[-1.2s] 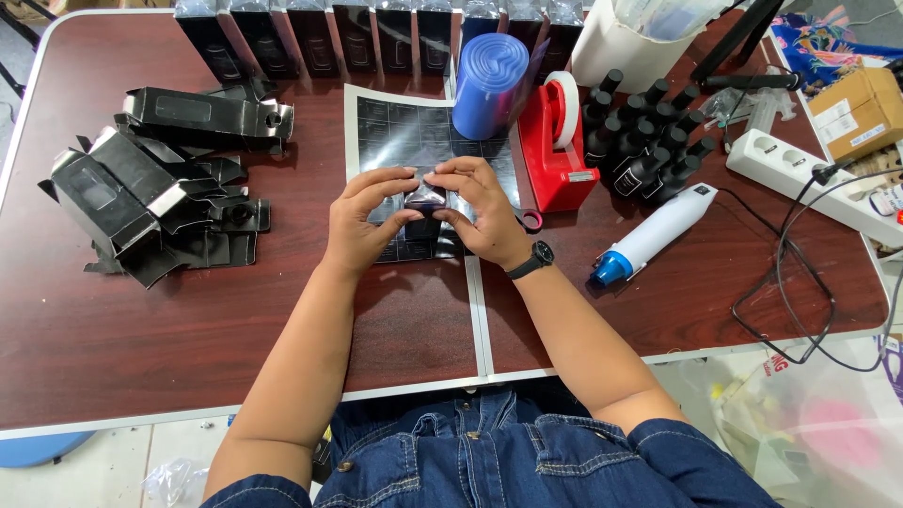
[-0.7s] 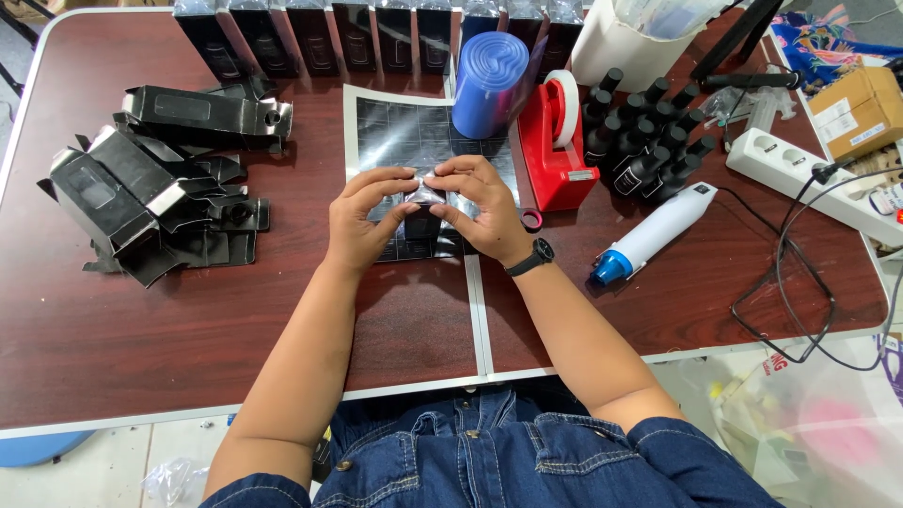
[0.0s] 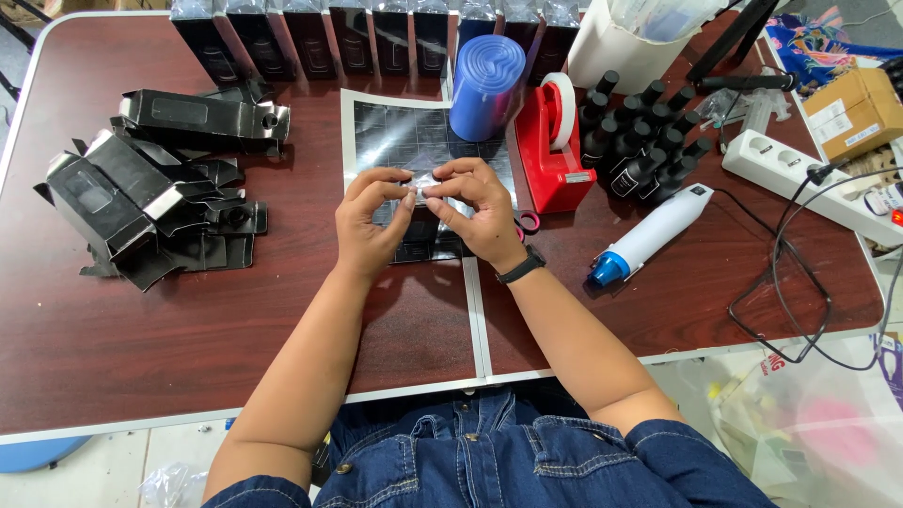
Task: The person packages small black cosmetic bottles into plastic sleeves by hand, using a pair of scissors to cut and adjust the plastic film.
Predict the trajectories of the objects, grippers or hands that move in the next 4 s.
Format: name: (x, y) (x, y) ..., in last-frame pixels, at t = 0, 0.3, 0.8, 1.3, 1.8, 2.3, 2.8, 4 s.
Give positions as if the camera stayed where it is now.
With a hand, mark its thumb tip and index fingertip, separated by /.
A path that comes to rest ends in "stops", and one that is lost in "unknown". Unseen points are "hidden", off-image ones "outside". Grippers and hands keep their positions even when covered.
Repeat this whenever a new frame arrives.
left hand: (412, 193)/(412, 195) (414, 191)/(410, 195) (416, 187)/(414, 183) (409, 193)/(399, 172) (415, 188)/(412, 165) (413, 187)/(416, 168) (412, 186)/(412, 172) (418, 216)/(410, 188)
right hand: (431, 200)/(429, 190) (430, 194)/(432, 187) (431, 192)/(433, 188) (429, 190)/(442, 177) (419, 194)/(432, 151) (413, 192)/(420, 165) (418, 192)/(428, 154) (422, 198)/(422, 185)

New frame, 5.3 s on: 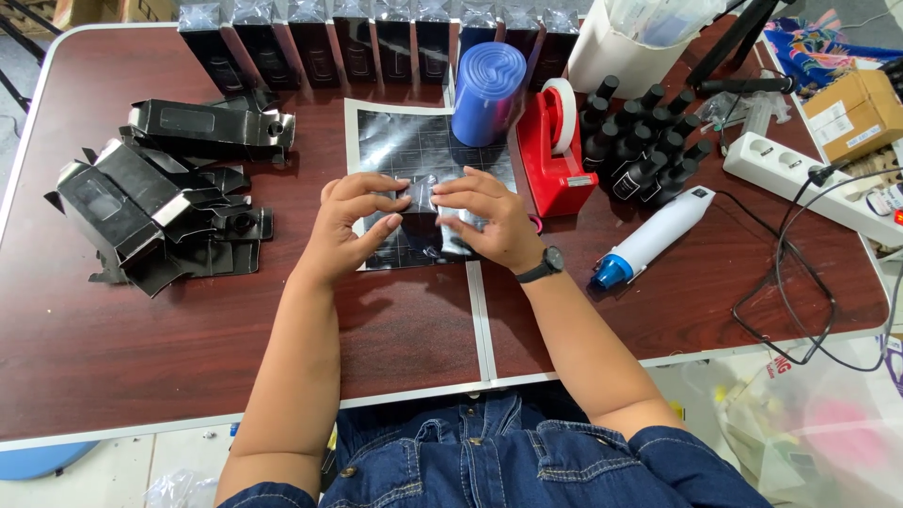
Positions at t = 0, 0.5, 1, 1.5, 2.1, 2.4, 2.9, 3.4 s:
left hand: (400, 219)/(407, 208) (400, 235)/(410, 202) (407, 250)/(413, 208) (412, 246)/(422, 206) (431, 227)/(430, 200) stops
right hand: (434, 218)/(433, 203) (434, 216)/(431, 199) (433, 216)/(429, 201) (437, 214)/(432, 202) (436, 214)/(435, 194) (436, 212)/(437, 197) (440, 219)/(441, 187) (494, 184)/(486, 170)

